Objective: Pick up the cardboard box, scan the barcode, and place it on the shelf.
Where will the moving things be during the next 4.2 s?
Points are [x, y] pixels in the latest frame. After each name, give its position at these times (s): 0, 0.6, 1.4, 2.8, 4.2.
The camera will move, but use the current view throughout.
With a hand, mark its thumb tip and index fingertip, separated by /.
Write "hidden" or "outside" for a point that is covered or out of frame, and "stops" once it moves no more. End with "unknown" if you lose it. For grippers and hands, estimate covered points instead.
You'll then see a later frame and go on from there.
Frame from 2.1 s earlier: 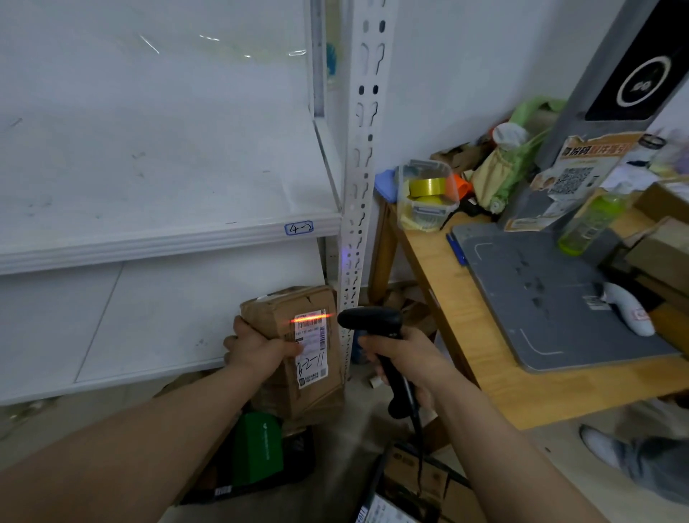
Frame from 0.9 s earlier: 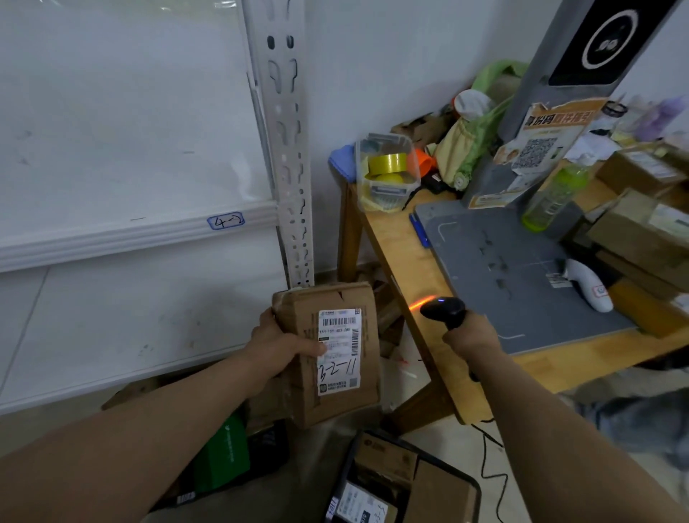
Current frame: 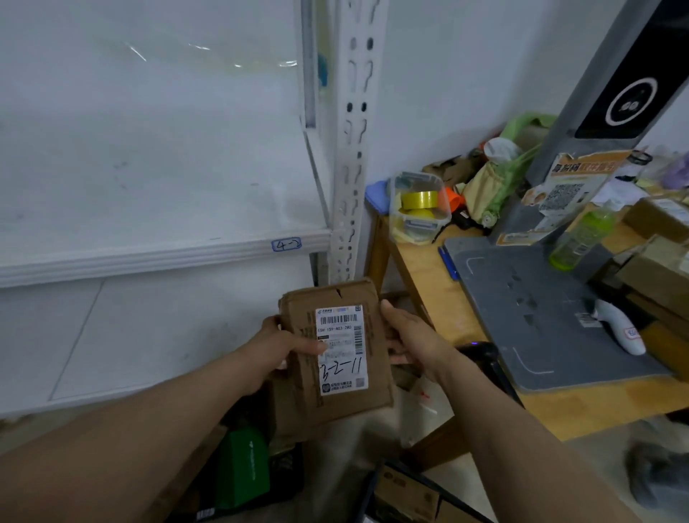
small cardboard box with black handwriting: [337, 352] [96, 353] outside outside outside
left hand: [330, 352]/[303, 326] outside outside outside outside
right hand: [379, 301]/[366, 320] outside/[12, 349] outside outside outside

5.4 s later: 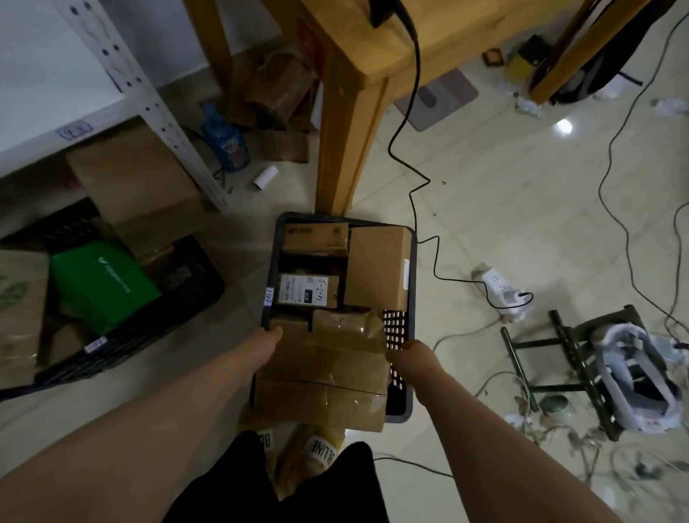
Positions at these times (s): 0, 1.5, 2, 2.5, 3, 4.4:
black corded barcode scanner: [382, 10] [382, 10] [382, 10] [382, 10] [382, 10] outside
long cardboard box with blue 4-2-3 writing: [325, 380] hidden hidden hidden hidden outside
right hand: [389, 356]/[388, 357] [71, 62]/[260, 4] unknown

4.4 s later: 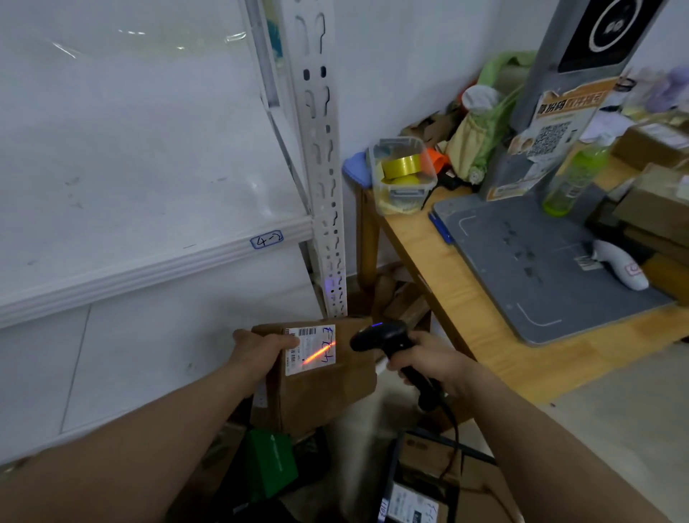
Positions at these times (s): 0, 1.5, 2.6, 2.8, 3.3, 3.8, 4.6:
black corded barcode scanner: [397, 352] [469, 319] [501, 331] stops
long cardboard box with blue 4-2-3 writing: [318, 369] [341, 375] [336, 366] [278, 382] outside outside outside
left hand: [298, 344]/[265, 342] [326, 353]/[289, 334] [298, 351]/[280, 332] [204, 365]/[197, 342] outside unknown
right hand: [388, 368]/[381, 348] [465, 333]/[468, 329] [399, 342]/[409, 319] [355, 361]/[350, 352] outside unknown

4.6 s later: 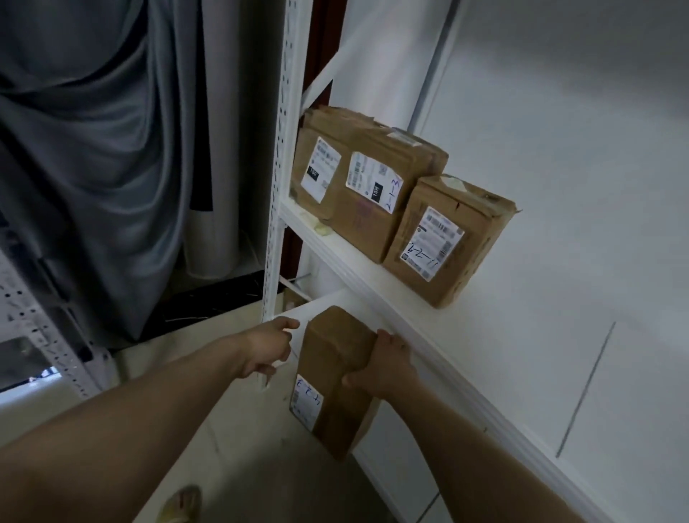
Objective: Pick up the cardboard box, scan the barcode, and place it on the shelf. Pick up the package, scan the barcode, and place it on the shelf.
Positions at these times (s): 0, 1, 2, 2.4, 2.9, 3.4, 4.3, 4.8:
long cardboard box with blue 4-2-3 writing: [336, 380] [294, 286] [304, 297] [304, 297] hidden hidden hidden hidden
left hand: [283, 353]/[299, 323] [267, 263]/[278, 264] [369, 405]/[372, 400] outside outside unknown
right hand: [342, 376]/[380, 331] [300, 274]/[300, 267] [402, 465]/[424, 442] outside unknown

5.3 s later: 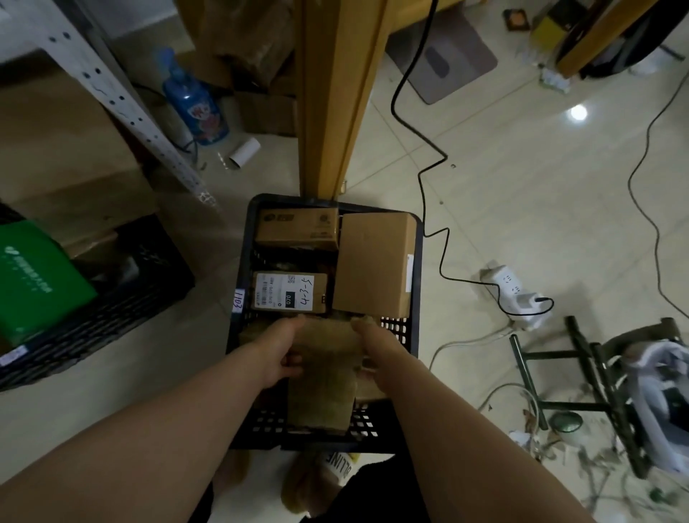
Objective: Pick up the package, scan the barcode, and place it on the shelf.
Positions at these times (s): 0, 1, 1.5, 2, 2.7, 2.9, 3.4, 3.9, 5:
taped cardboard package with yellowish label: [324, 373] [132, 52] hidden hidden hidden hidden outside outside outside

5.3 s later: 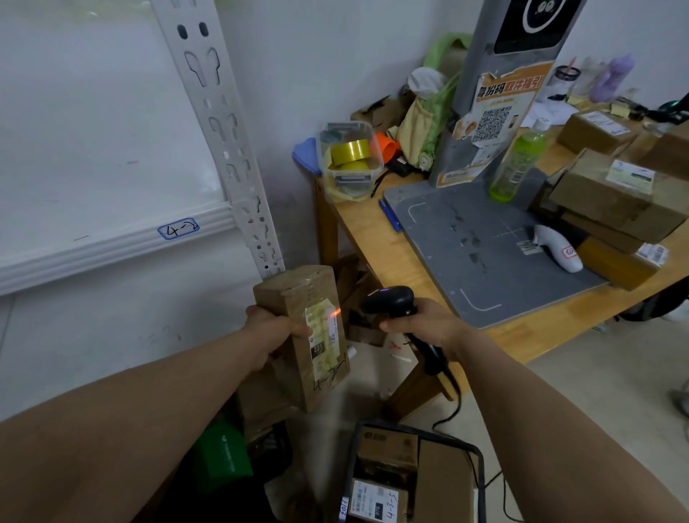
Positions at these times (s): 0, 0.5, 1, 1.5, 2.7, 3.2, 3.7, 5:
black corded barcode scanner: [405, 319] [428, 306] [439, 306] stops
taped cardboard package with yellowish label: [307, 335] [304, 325] [175, 393] hidden outside outside outside outside
left hand: [310, 331]/[279, 313] [310, 333]/[290, 309] [249, 367]/[240, 325] outside outside outside outside outside
right hand: [382, 328]/[385, 314] [433, 312]/[436, 311] [316, 319]/[318, 281] outside outside outside outside outside

